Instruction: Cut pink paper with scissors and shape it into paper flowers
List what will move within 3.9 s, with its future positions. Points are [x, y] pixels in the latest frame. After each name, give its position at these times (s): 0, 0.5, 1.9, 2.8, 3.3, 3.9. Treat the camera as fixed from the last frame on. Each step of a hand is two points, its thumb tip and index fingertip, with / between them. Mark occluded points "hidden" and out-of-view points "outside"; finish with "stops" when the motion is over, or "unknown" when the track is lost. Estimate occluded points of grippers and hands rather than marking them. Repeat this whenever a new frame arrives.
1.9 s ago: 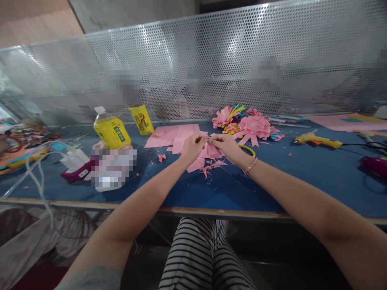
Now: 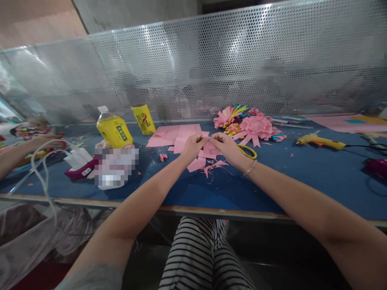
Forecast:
left hand: [208, 138]/[203, 145] [205, 136]/[202, 142] [204, 135]/[195, 143] [214, 143]/[205, 151] [204, 139]/[202, 136] [207, 135]/[204, 140]

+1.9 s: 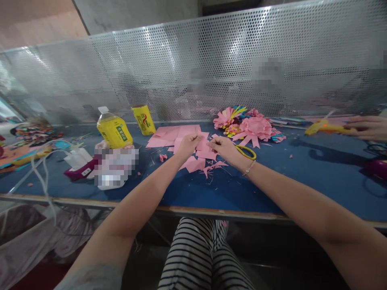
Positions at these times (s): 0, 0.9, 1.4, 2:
left hand: [203, 135]/[195, 143] [214, 144]/[205, 151] [203, 139]/[201, 137] [206, 136]/[204, 140]

